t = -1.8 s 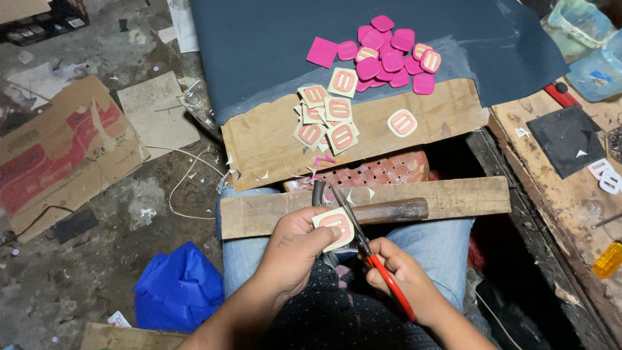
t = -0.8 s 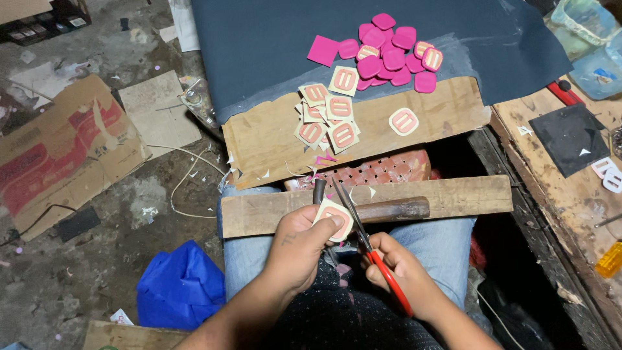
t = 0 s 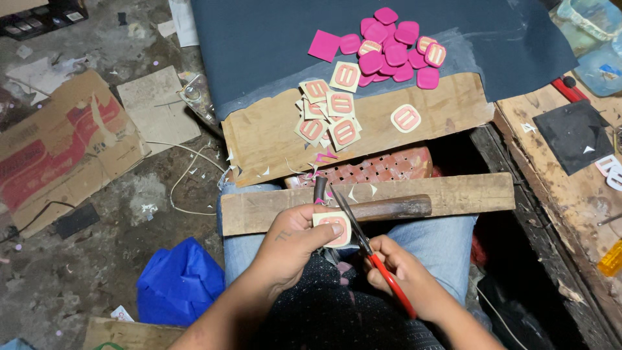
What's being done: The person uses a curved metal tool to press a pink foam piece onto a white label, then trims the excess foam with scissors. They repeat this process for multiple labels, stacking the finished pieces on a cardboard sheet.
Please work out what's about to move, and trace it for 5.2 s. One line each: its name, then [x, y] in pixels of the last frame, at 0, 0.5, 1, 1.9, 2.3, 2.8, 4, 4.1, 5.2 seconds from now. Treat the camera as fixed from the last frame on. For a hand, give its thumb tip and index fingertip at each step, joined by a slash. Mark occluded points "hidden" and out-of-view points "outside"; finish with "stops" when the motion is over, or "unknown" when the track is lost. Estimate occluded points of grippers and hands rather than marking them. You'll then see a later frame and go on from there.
red-handled scissors: [368, 251] [369, 252] [371, 251] [371, 252] [369, 247] [369, 246] [386, 262] [391, 258] [341, 120]
white and pink foam label: [332, 229] [332, 230] [331, 218] [330, 217] [335, 219] [339, 223] [328, 238] [332, 238] [408, 117]
left hand: [337, 228]/[342, 221] [337, 226]/[346, 222] [333, 215]/[342, 210] [338, 222]/[343, 215] [338, 221]/[346, 215] [340, 223]/[351, 222] [331, 242]/[343, 243] [338, 243]/[345, 234] [319, 204]/[317, 193]
right hand: [367, 275]/[366, 259] [368, 277]/[364, 260] [368, 275]/[369, 259] [367, 276]/[369, 261] [364, 267]/[361, 249] [368, 268]/[361, 250] [392, 288]/[394, 280] [395, 282]/[395, 269] [337, 138]/[362, 126]

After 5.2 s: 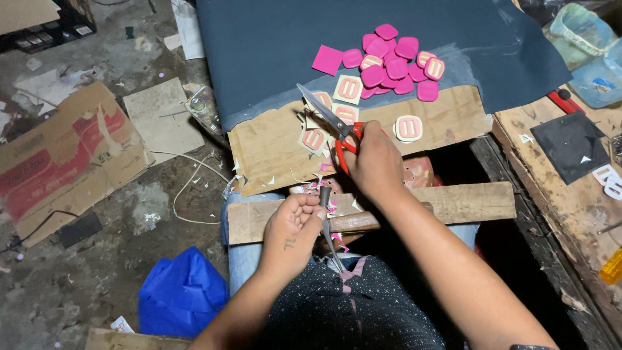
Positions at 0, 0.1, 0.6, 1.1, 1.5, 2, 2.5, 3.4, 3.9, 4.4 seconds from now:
red-handled scissors: [344, 130] [349, 130] [353, 190] [343, 242] [370, 224] [368, 251] [367, 252] [379, 268] [369, 258] [369, 258]
white and pink foam label: hidden hidden [328, 208] [313, 218] [292, 214] stops
white and pink foam label: hidden hidden hidden [328, 264] [341, 241] [334, 228] [335, 229] [326, 239] [333, 236] [334, 238]
left hand: [323, 212]/[321, 202] [323, 212]/[321, 201] [326, 209]/[332, 202] [308, 223]/[304, 217] [328, 239]/[321, 223] [336, 226]/[348, 222] [339, 227]/[348, 221] [332, 242]/[336, 232] [340, 236]/[349, 228] [340, 237]/[349, 233]
right hand: [340, 148]/[364, 136] [340, 145]/[368, 133] [337, 212]/[352, 196] [336, 270]/[345, 247] [351, 247]/[360, 228] [363, 276]/[361, 260] [358, 274]/[357, 257] [379, 291]/[378, 279] [364, 281]/[364, 266] [366, 283]/[367, 269]

